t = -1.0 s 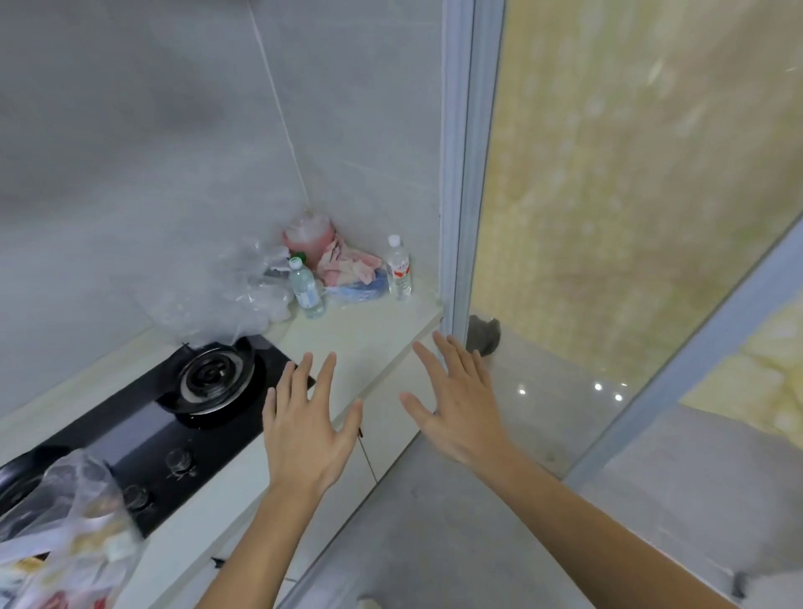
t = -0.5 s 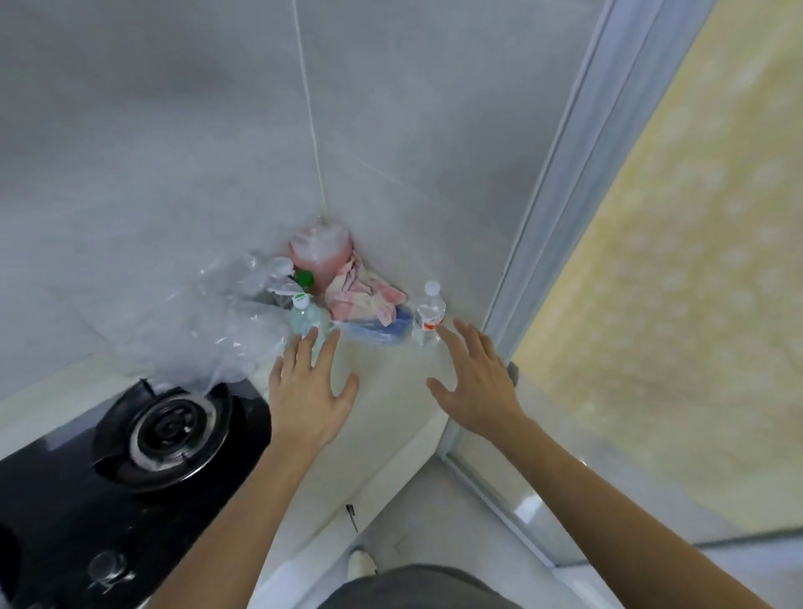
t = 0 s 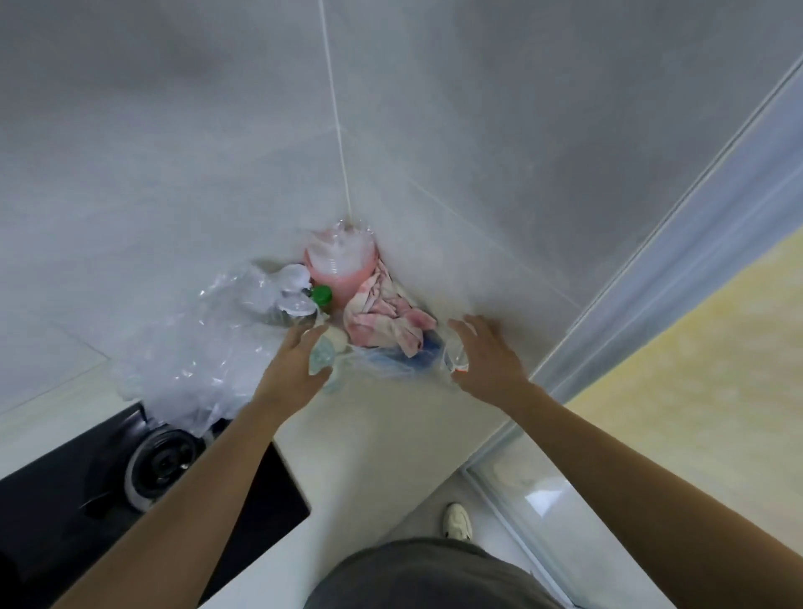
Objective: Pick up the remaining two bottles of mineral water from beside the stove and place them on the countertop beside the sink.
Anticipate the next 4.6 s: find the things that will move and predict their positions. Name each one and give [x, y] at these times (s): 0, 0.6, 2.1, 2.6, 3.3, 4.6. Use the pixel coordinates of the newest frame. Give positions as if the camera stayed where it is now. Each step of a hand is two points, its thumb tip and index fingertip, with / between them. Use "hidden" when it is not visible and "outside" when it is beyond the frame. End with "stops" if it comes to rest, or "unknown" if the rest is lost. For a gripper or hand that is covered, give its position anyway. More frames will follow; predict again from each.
blue-label water bottle: [322, 358] [322, 365] outside hidden hidden hidden
red-label clear water bottle: [454, 354] [458, 355] outside outside hidden hidden
left hand: [327, 373]/[326, 328] [340, 379]/[327, 349] outside unknown
right hand: [455, 371]/[453, 325] [447, 374]/[461, 347] outside unknown

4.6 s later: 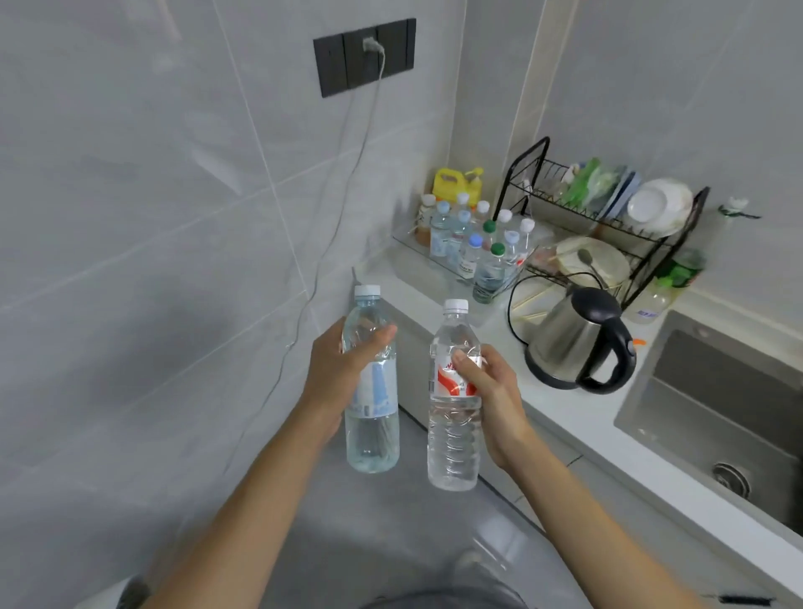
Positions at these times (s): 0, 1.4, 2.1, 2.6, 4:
blue-label water bottle: [370, 383] [426, 203] [428, 231] stops
red-label clear water bottle: [454, 398] [451, 219] [447, 241] stops
left hand: [391, 330]/[385, 331] [444, 198]/[431, 191] [435, 240]/[434, 225] [424, 228]/[441, 226] [431, 226]/[436, 220]
right hand: [453, 356]/[455, 357] [446, 215]/[465, 203] [443, 247]/[460, 238] [446, 233]/[455, 222] [450, 235]/[456, 226]

